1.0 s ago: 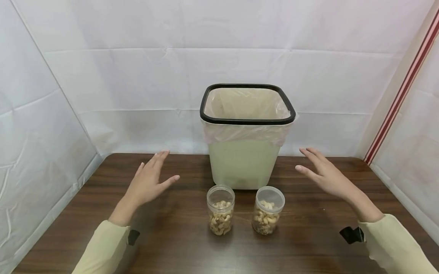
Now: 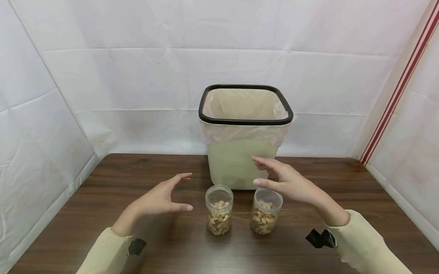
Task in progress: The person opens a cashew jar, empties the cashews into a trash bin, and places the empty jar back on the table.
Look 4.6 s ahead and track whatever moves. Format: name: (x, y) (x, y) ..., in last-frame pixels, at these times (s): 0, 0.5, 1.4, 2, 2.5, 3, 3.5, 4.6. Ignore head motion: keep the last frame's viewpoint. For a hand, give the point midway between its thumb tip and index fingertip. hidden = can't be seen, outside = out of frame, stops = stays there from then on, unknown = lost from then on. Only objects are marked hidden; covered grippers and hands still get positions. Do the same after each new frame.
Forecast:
clear plastic cashew jar: (219, 214) (219, 214) (219, 214) (219, 214) (219, 212) (221, 206) (222, 198) (221, 189)
clear round jar lid: (219, 196) (219, 196) (219, 197) (218, 197) (220, 194) (227, 187) (234, 180) (242, 177)
left hand: (190, 186) (198, 195) (214, 205) (217, 204) (217, 201) (217, 202) (218, 201) (217, 194)
right hand: (248, 168) (224, 181) (213, 194) (213, 196) (214, 193) (219, 186) (224, 181) (235, 172)

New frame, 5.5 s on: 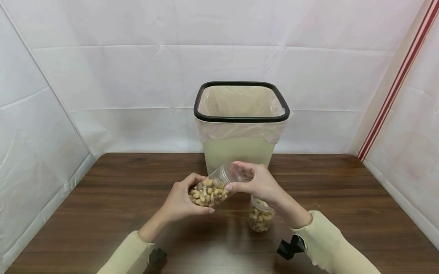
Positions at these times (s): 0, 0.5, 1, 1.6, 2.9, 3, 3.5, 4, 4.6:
clear plastic cashew jar: (212, 188) (212, 190) (213, 192) (213, 194) (213, 188) (213, 190) (214, 201) (213, 192) (212, 190)
clear round jar lid: (233, 176) (233, 177) (233, 179) (233, 180) (234, 176) (234, 177) (232, 186) (233, 178) (232, 176)
left hand: (208, 192) (207, 195) (207, 198) (208, 199) (209, 193) (210, 195) (209, 209) (209, 198) (208, 195)
right hand: (225, 172) (225, 174) (223, 177) (224, 177) (226, 173) (225, 175) (222, 185) (225, 174) (224, 172)

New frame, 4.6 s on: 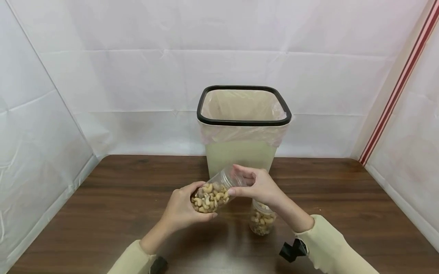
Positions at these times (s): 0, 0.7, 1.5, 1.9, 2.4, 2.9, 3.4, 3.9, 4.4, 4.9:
left hand: (209, 197) (206, 202) (207, 199) (207, 195) (208, 202) (206, 208) (207, 197) (207, 199) (206, 202) (206, 197)

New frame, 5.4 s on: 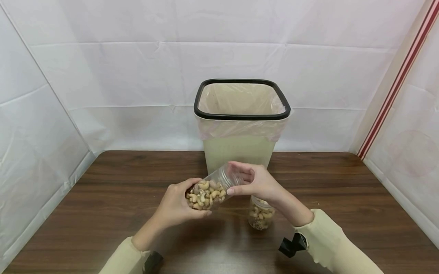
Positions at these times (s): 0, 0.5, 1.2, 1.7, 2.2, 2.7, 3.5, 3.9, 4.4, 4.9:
clear plastic cashew jar: (209, 190) (209, 195) (205, 194) (196, 191) (184, 189) (178, 186) stops
clear round jar lid: (231, 177) (232, 180) (233, 179) (234, 181) (228, 192) (220, 204) (218, 215) (218, 220) (217, 222) (217, 224)
left hand: (204, 194) (204, 199) (200, 199) (190, 197) (180, 194) (174, 192) stops
right hand: (223, 174) (224, 176) (225, 176) (225, 178) (220, 186) (212, 199) (211, 211) (211, 215) (211, 219) (211, 219)

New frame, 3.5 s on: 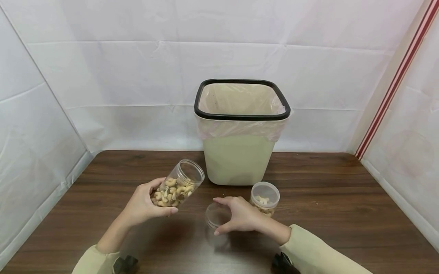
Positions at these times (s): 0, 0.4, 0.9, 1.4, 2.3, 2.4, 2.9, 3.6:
clear plastic cashew jar: (178, 186) (178, 187) (178, 187) (178, 187) (178, 186) (178, 186) (177, 183) (175, 175)
clear round jar lid: (218, 215) (217, 220) (217, 223) stops
left hand: (174, 192) (174, 192) (174, 192) (175, 191) (175, 191) (175, 191) (174, 188) (172, 180)
right hand: (210, 211) (210, 215) (211, 219) (211, 219) (209, 213) (209, 211) (210, 202) (223, 181)

